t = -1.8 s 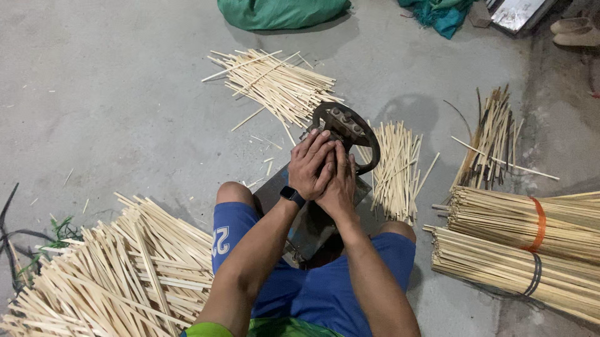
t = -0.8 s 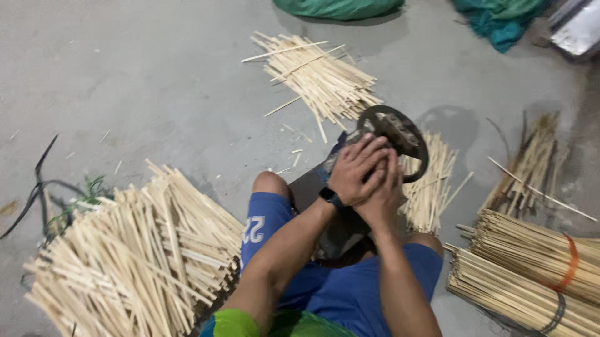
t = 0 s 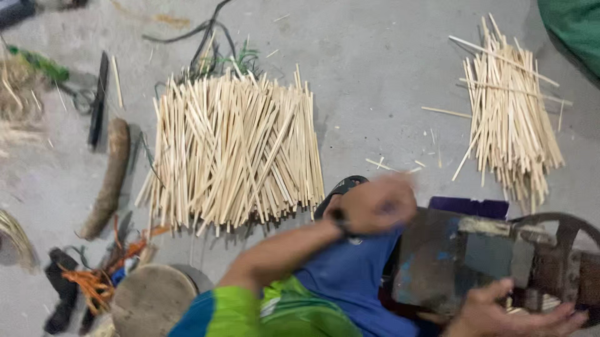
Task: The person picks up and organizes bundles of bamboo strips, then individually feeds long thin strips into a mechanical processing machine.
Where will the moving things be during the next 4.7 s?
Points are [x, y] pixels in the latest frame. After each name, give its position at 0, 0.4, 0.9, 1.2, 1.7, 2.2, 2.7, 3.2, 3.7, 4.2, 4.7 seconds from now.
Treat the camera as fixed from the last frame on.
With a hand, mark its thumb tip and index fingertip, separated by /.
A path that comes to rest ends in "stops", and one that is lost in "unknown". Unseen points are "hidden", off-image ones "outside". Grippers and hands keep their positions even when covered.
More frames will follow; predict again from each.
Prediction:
loose bundle of bamboo strips: [258, 154] [258, 154] [249, 166] [250, 164] [261, 163] [273, 161] [264, 160] [291, 146] [509, 110] outside hidden
left hand: [404, 217]/[407, 208] [248, 173]/[202, 170] [255, 183]/[205, 179] [257, 176]/[211, 175] [277, 183]/[240, 169] [274, 155]/[250, 160] [262, 145]/[246, 153] [296, 122]/[295, 123] [577, 111]/[490, 80] outside outside
right hand: [495, 275]/[562, 292] [290, 150]/[306, 137] [264, 176]/[294, 165] [253, 174]/[276, 177] [256, 172]/[278, 179] [278, 156]/[275, 167] [261, 161]/[266, 171] [295, 137]/[285, 139] [546, 124]/[511, 58] outside unknown

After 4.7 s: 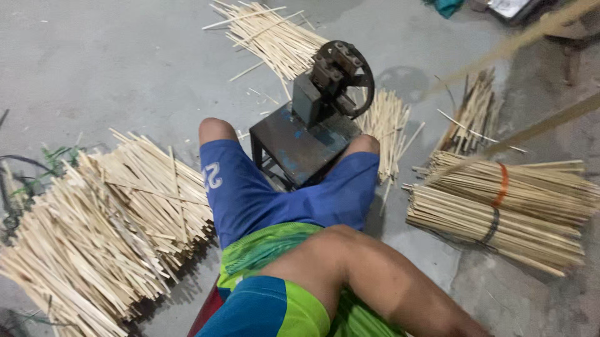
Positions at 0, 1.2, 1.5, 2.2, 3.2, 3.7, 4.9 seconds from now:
loose bundle of bamboo strips: hidden [301, 192] [294, 202] [325, 71] [303, 193] [292, 208] [321, 227]
left hand: [591, 274]/[554, 220] [297, 215]/[301, 219] [283, 192]/[287, 191] [311, 112]/[324, 63] [300, 190]/[306, 191] [257, 204]/[263, 205] [269, 204]/[267, 214]

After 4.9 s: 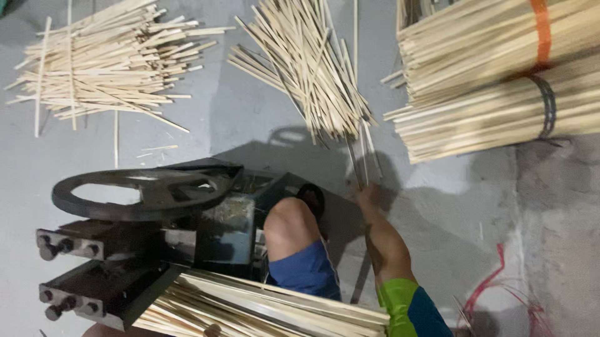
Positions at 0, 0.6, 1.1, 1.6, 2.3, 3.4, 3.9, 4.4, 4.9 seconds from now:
loose bundle of bamboo strips: [262, 309] [239, 319] [230, 336] [218, 334] [226, 333] [212, 314] stops
thin bamboo strip: [359, 183] [397, 222] hidden hidden hidden hidden hidden hidden hidden
thin bamboo strip: hidden hidden hidden hidden hidden [235, 294] [236, 264] [22, 178] outside
left hand: [200, 317]/[217, 308] [209, 310]/[229, 298] [190, 333]/[209, 317] [178, 333]/[196, 316] [185, 326]/[203, 316] [12, 294]/[33, 281] [47, 235]/[63, 226] [34, 188]/[70, 177] outside/[1, 158]
right hand: [342, 177]/[352, 180] [387, 220]/[382, 210] [231, 322]/[233, 303] [269, 226]/[274, 223] [259, 252]/[265, 253] [247, 310]/[249, 297] [219, 263]/[226, 248] [224, 257]/[244, 249] [244, 290]/[250, 280]

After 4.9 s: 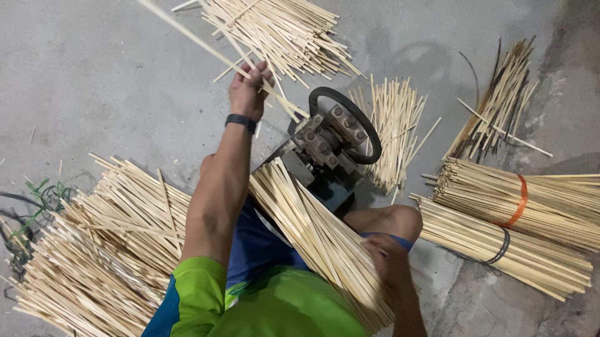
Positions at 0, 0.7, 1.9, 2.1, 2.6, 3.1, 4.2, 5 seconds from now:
thin bamboo strip: [220, 56] [225, 73] [330, 97] [418, 131] hidden hidden hidden hidden
thin bamboo strip: hidden [400, 236] [385, 235] [390, 248] [345, 182] [249, 71] [240, 83] hidden
thin bamboo strip: hidden hidden hidden hidden hidden hidden [411, 244] [265, 74]
left hand: [257, 69]/[255, 62] [225, 76]/[241, 82] [324, 95]/[334, 92] [427, 112]/[430, 103] [284, 99]/[281, 90] [272, 94]/[273, 98] [240, 87]/[247, 85] [289, 88]/[291, 95]
right hand: [362, 246]/[363, 243] [392, 231]/[395, 224] [379, 231]/[381, 225] [374, 230]/[377, 223] [379, 224]/[379, 215] [353, 236]/[353, 230] [410, 247]/[414, 244] [361, 242]/[365, 237]

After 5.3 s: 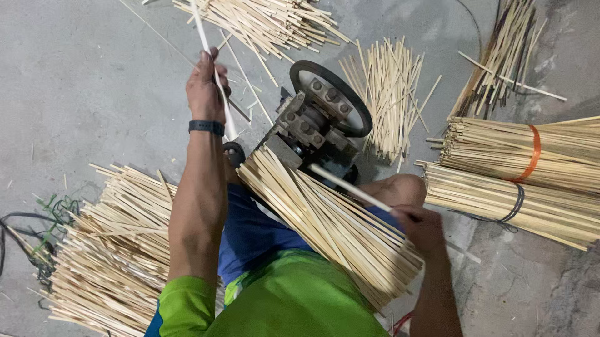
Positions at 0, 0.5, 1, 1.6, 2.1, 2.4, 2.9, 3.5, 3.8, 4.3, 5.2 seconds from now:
thin bamboo strip: [394, 213] [342, 158] [223, 61] [225, 71] hidden hidden hidden hidden hidden hidden hidden
thin bamboo strip: hidden hidden hidden [390, 195] [232, 57] [218, 76] [207, 68] hidden hidden hidden hidden
thin bamboo strip: hidden hidden hidden hidden hidden hidden [403, 217] [346, 161] [256, 73] [214, 78] hidden
thin bamboo strip: hidden hidden hidden hidden hidden hidden hidden hidden hidden [398, 206] [249, 76]
left hand: [204, 53]/[217, 52] [238, 80]/[253, 92] [231, 65]/[239, 68] [253, 85]/[254, 98] [255, 71]/[259, 75] [203, 53]/[220, 52] [196, 57]/[214, 63] [259, 84]/[257, 90] [264, 80]/[267, 80] [204, 64]/[219, 65] [253, 71]/[257, 70]
right hand: [393, 213]/[391, 212] [372, 182]/[373, 178] [362, 213]/[363, 210] [376, 184]/[375, 180] [354, 211]/[356, 207] [360, 218]/[361, 213] [403, 216]/[404, 213] [383, 195]/[387, 191] [359, 214]/[365, 207] [410, 218]/[412, 214] [352, 220]/[354, 215]

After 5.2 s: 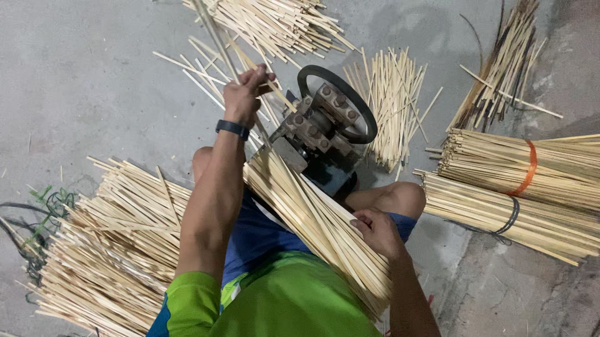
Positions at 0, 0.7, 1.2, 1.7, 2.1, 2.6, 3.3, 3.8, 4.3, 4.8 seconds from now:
thin bamboo strip: [258, 73] [218, 53] hidden hidden hidden hidden hidden hidden hidden hidden
thin bamboo strip: hidden [404, 212] [400, 206] [267, 78] [230, 65] hidden hidden hidden hidden hidden
thin bamboo strip: hidden hidden hidden hidden hidden [399, 218] [324, 129] [236, 78] [238, 79] hidden
thin bamboo strip: hidden hidden hidden hidden hidden hidden hidden [403, 225] [418, 212] [351, 163]
left hand: [262, 68]/[266, 68] [218, 54]/[227, 62] [217, 61]/[224, 73] [273, 74]/[274, 79] [227, 55]/[236, 57] [207, 60]/[226, 74] [286, 78]/[287, 77] [225, 60]/[240, 56] [230, 64]/[243, 69] [270, 79]/[269, 85]
right hand: [352, 222]/[354, 217] [416, 220]/[418, 217] [395, 208]/[402, 204] [362, 210]/[365, 207] [358, 218]/[361, 211] [405, 223]/[405, 219] [385, 198]/[389, 197] [405, 228]/[405, 222] [430, 222]/[433, 217] [393, 200]/[394, 198]

